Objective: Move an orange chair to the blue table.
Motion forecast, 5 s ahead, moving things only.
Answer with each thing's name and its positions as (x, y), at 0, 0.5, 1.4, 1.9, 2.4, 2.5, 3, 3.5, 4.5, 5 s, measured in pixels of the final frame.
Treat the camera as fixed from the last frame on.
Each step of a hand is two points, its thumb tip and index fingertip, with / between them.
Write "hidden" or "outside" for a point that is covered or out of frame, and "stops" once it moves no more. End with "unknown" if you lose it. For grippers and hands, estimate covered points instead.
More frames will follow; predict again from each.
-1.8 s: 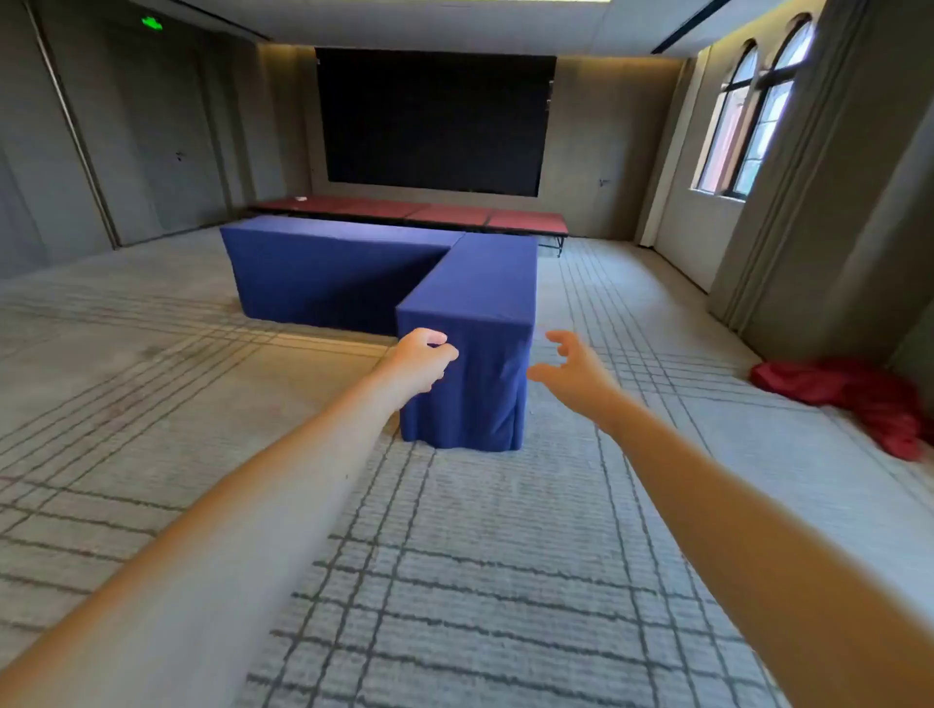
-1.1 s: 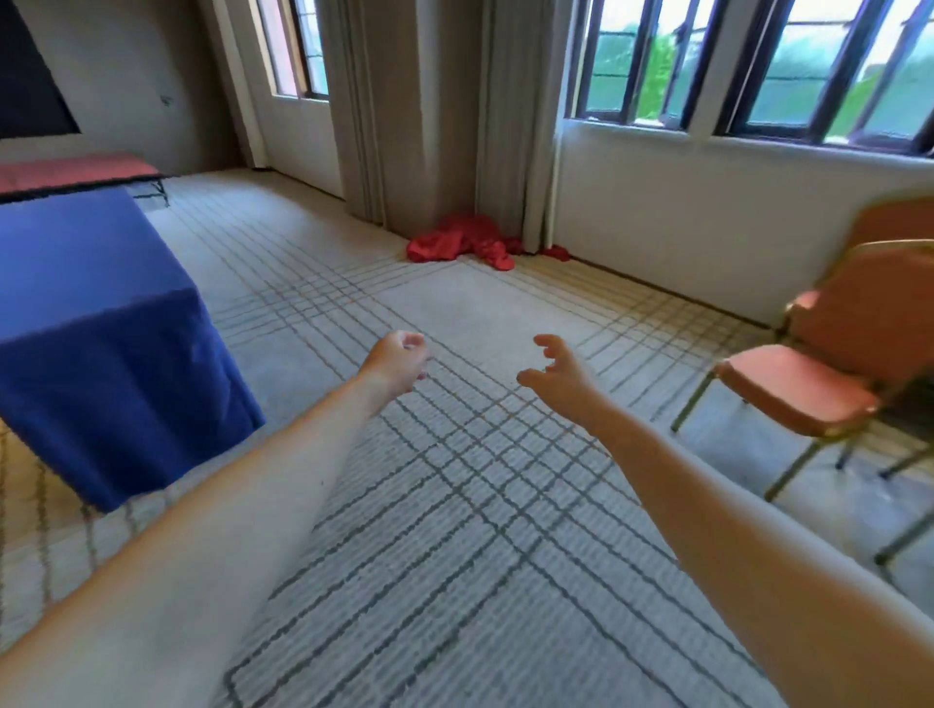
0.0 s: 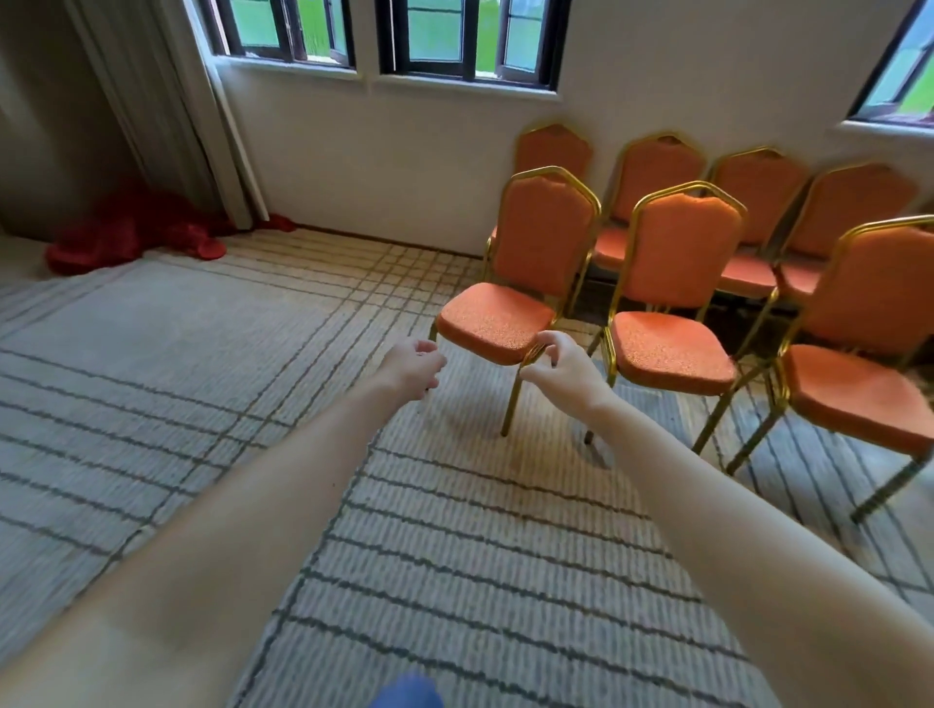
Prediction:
left hand: (440, 357)/(434, 347) (506, 271)/(502, 270) (536, 231)/(525, 234) (495, 241)/(485, 247) (471, 270)/(461, 278) (467, 279)/(458, 287) (455, 306)/(447, 315) (448, 313)/(440, 331) (449, 308)/(452, 328) (445, 301)/(446, 324)
right hand: (521, 367)/(541, 333) (572, 276)/(583, 258) (580, 215)/(577, 207) (530, 219)/(525, 215) (508, 240)/(502, 239) (504, 247)/(498, 246) (488, 276)/(485, 272) (487, 284)/(488, 280) (487, 286)/(494, 295) (485, 277)/(493, 287)

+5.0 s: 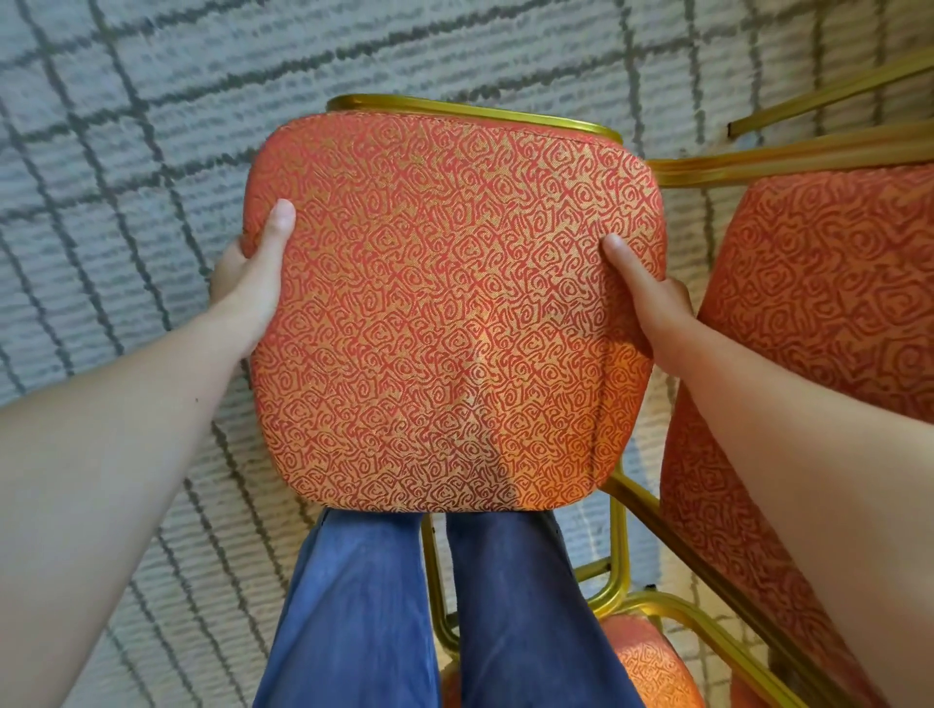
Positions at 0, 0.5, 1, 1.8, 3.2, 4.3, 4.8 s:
orange chair with gold frame: (540, 318) (677, 305) hidden hidden hidden hidden hidden

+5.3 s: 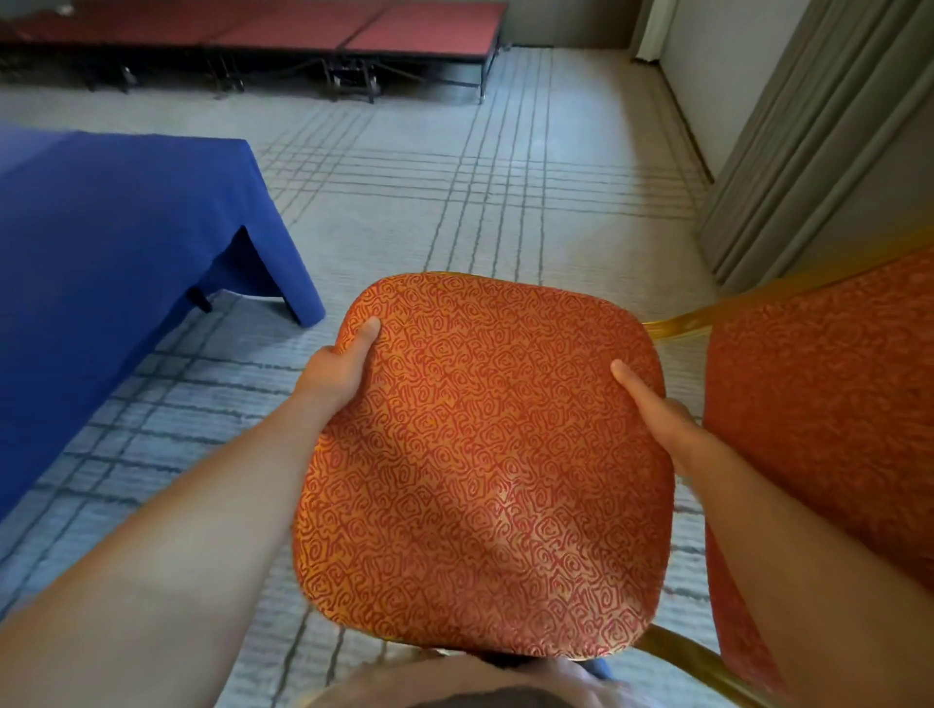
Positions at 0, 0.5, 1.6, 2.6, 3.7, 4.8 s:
orange chair with gold frame: (566, 460) (555, 277) (439, 116) (283, 52) (140, 44) outside
left hand: (374, 315)/(357, 355) (422, 171)/(407, 221) (346, 45)/(340, 81) (194, 7)/(195, 44) (54, 17)/(64, 51) outside
right hand: (614, 357)/(616, 393) (572, 174)/(577, 219) (435, 40)/(449, 80) outside/(287, 36) (120, 10)/(146, 46) outside

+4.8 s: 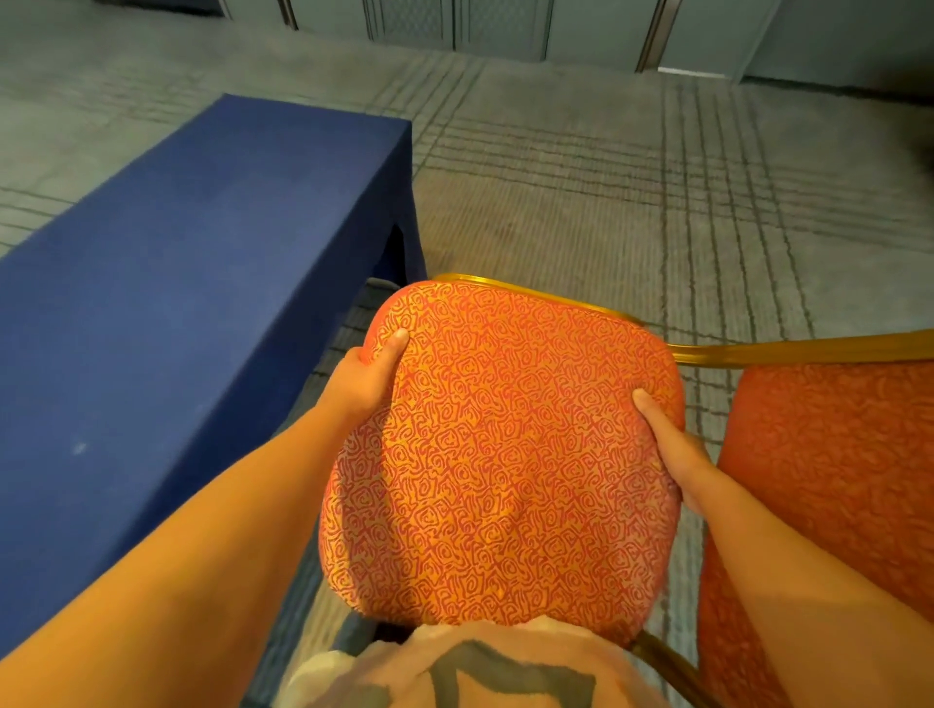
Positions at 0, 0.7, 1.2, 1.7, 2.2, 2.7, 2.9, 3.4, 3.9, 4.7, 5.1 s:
orange chair with gold frame: (581, 460) (527, 288) (518, 324) (515, 351) (531, 351) (531, 351) (531, 351) (531, 351) (531, 351) (531, 351) (536, 344)
left hand: (405, 320)/(393, 348) (430, 189)/(421, 222) (433, 260)/(419, 283) (432, 296)/(420, 314) (451, 287)/(430, 296) (495, 236)/(478, 251) (509, 218)/(497, 233) (545, 220)/(535, 226) (585, 235)/(558, 244) (583, 321)/(591, 322) (596, 332)/(588, 356)
right hand: (636, 390)/(637, 418) (559, 232)/(569, 279) (536, 275)/(545, 310) (531, 309)/(542, 339) (524, 305)/(549, 317) (549, 270)/(564, 269) (561, 247)/(578, 247) (609, 233)/(611, 224) (629, 220)/(614, 206) (599, 254)/(588, 254) (605, 256)/(599, 254)

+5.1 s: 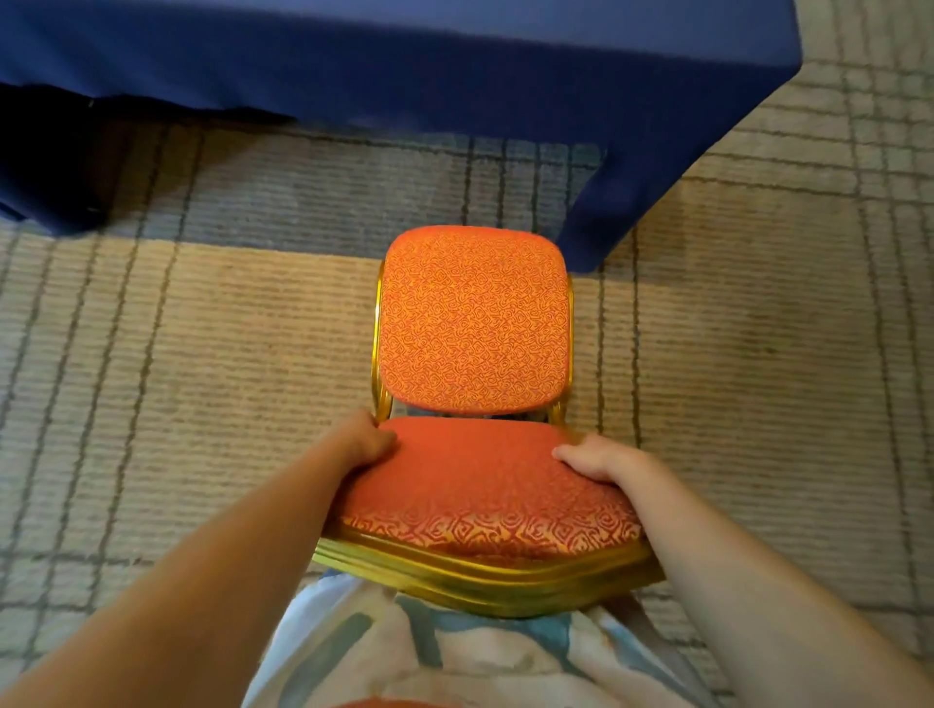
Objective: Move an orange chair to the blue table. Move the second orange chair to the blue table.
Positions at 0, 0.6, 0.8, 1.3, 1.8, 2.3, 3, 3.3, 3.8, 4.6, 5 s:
orange chair with gold frame: (474, 387) (476, 376) (477, 366) (472, 263) (508, 166) (524, 161) (492, 141) (492, 141) (492, 141) hidden hidden
left hand: (394, 435)/(373, 432) (397, 418)/(362, 452) (393, 402)/(358, 432) (390, 264)/(355, 300) (445, 99)/(403, 136) (461, 73)/(428, 95) outside outside outside outside outside
right hand: (552, 447)/(582, 444) (564, 422)/(588, 450) (565, 406)/(592, 431) (561, 282)/(581, 316) (594, 130)/(612, 166) (603, 101)/(615, 131) outside outside outside outside outside

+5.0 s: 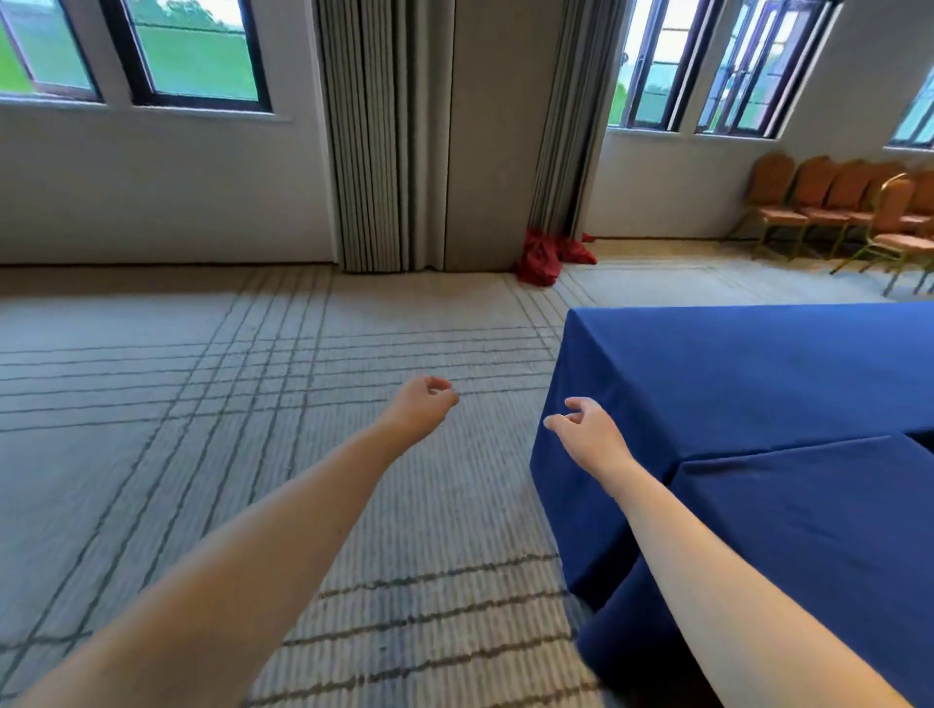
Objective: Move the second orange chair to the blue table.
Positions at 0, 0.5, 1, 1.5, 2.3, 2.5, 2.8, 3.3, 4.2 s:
left hand: (454, 393)/(451, 391) (465, 270)/(463, 271) (498, 211)/(496, 214) (540, 191)/(540, 195) (640, 171)/(639, 175) (661, 164)/(661, 167) (696, 148)/(696, 153) (749, 142)/(748, 147) (818, 144)/(818, 145)
right hand: (552, 416)/(568, 399) (520, 286)/(535, 283) (543, 223)/(556, 224) (579, 203)/(591, 206) (674, 182)/(685, 186) (695, 174)/(707, 177) (723, 158)/(737, 161) (778, 150)/(792, 151) (844, 153)/(858, 154)

